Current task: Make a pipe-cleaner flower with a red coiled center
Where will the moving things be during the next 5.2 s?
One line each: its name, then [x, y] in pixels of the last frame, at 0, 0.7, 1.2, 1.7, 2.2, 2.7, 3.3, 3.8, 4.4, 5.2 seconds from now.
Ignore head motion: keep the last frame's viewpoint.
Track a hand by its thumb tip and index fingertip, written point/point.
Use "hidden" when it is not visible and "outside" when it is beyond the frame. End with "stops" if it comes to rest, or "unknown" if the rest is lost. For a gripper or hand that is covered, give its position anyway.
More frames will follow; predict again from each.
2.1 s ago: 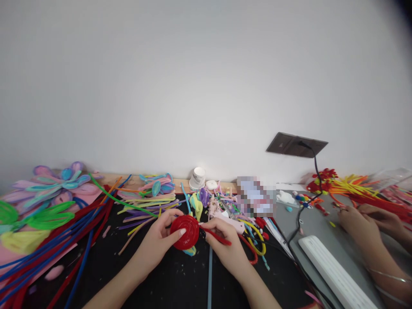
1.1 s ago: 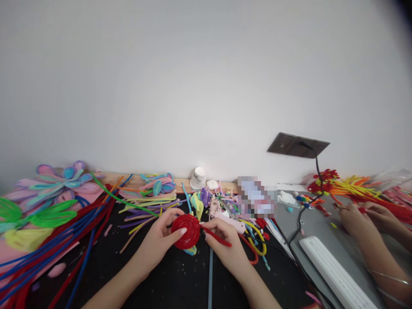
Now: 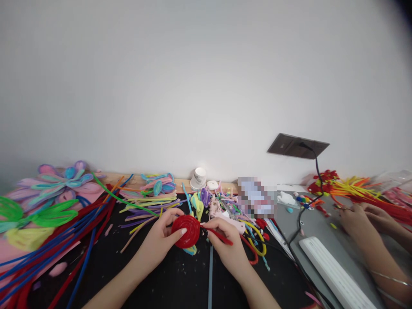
red coiled pipe-cleaner disc: [187, 231] [187, 231] [187, 234] [187, 236] [188, 238] [188, 242] [188, 241] stops
left hand: [187, 228]/[184, 217] [188, 227]/[185, 215] [187, 223]/[185, 218] [187, 225]/[185, 220] [188, 226]/[187, 222] [189, 227]/[187, 227] [189, 227]/[188, 225] stops

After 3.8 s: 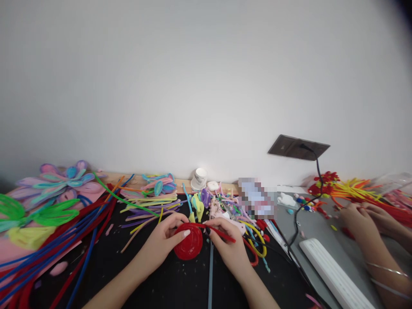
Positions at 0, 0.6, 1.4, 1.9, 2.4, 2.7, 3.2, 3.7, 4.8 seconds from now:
red coiled pipe-cleaner disc: [189, 241] [187, 240] [186, 240] [187, 240] [187, 240] [188, 240] [189, 245] [185, 236] [178, 221]
pink hot glue gun with glue stick: [220, 215] [220, 215] [220, 215] [220, 215] [220, 215] [220, 215] [220, 215] [220, 215] [232, 211]
left hand: [190, 230]/[189, 226] [188, 229]/[187, 224] [188, 229]/[186, 224] [188, 229]/[187, 224] [188, 229]/[187, 224] [189, 229]/[187, 224] [190, 235]/[191, 225] [186, 226]/[186, 220] [176, 213]/[171, 208]
right hand: [211, 230]/[205, 227] [209, 233]/[202, 230] [208, 234]/[202, 231] [208, 233]/[202, 230] [208, 233]/[201, 231] [208, 233]/[201, 231] [207, 233]/[201, 231] [220, 220]/[218, 209] [226, 220]/[223, 215]

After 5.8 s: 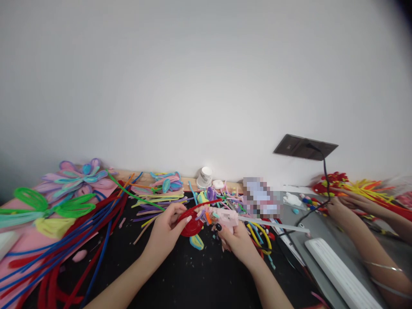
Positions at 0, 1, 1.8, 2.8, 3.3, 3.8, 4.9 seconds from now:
red coiled pipe-cleaner disc: [191, 222] [189, 220] [188, 219] [186, 216] [184, 214] [183, 212] [181, 211]
left hand: [190, 217]/[186, 212] [187, 214]/[184, 210] [186, 213]/[182, 210] [183, 211]/[178, 207] [182, 208]/[176, 204] [180, 206]/[174, 202] [178, 204]/[172, 200]
right hand: [217, 225]/[218, 228] [218, 223]/[216, 218] [216, 224]/[216, 226] [218, 223]/[218, 227] [218, 224]/[219, 228] [218, 225]/[222, 233] [217, 227]/[222, 236]

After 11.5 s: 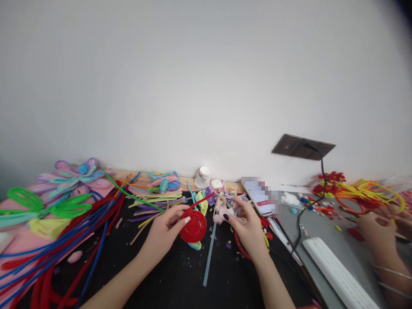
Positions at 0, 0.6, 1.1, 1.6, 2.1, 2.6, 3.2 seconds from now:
red coiled pipe-cleaner disc: [194, 226] [197, 239] [195, 235] [195, 235] [195, 233] [193, 229] [192, 228]
left hand: [189, 218]/[190, 210] [194, 228]/[200, 221] [192, 224]/[198, 222] [192, 224]/[196, 220] [191, 222]/[195, 218] [190, 219]/[192, 215] [188, 217]/[189, 212]
right hand: [228, 216]/[230, 200] [220, 220]/[218, 223] [218, 223]/[216, 226] [219, 223]/[216, 226] [217, 224]/[214, 227] [217, 224]/[209, 225] [213, 227]/[210, 229]

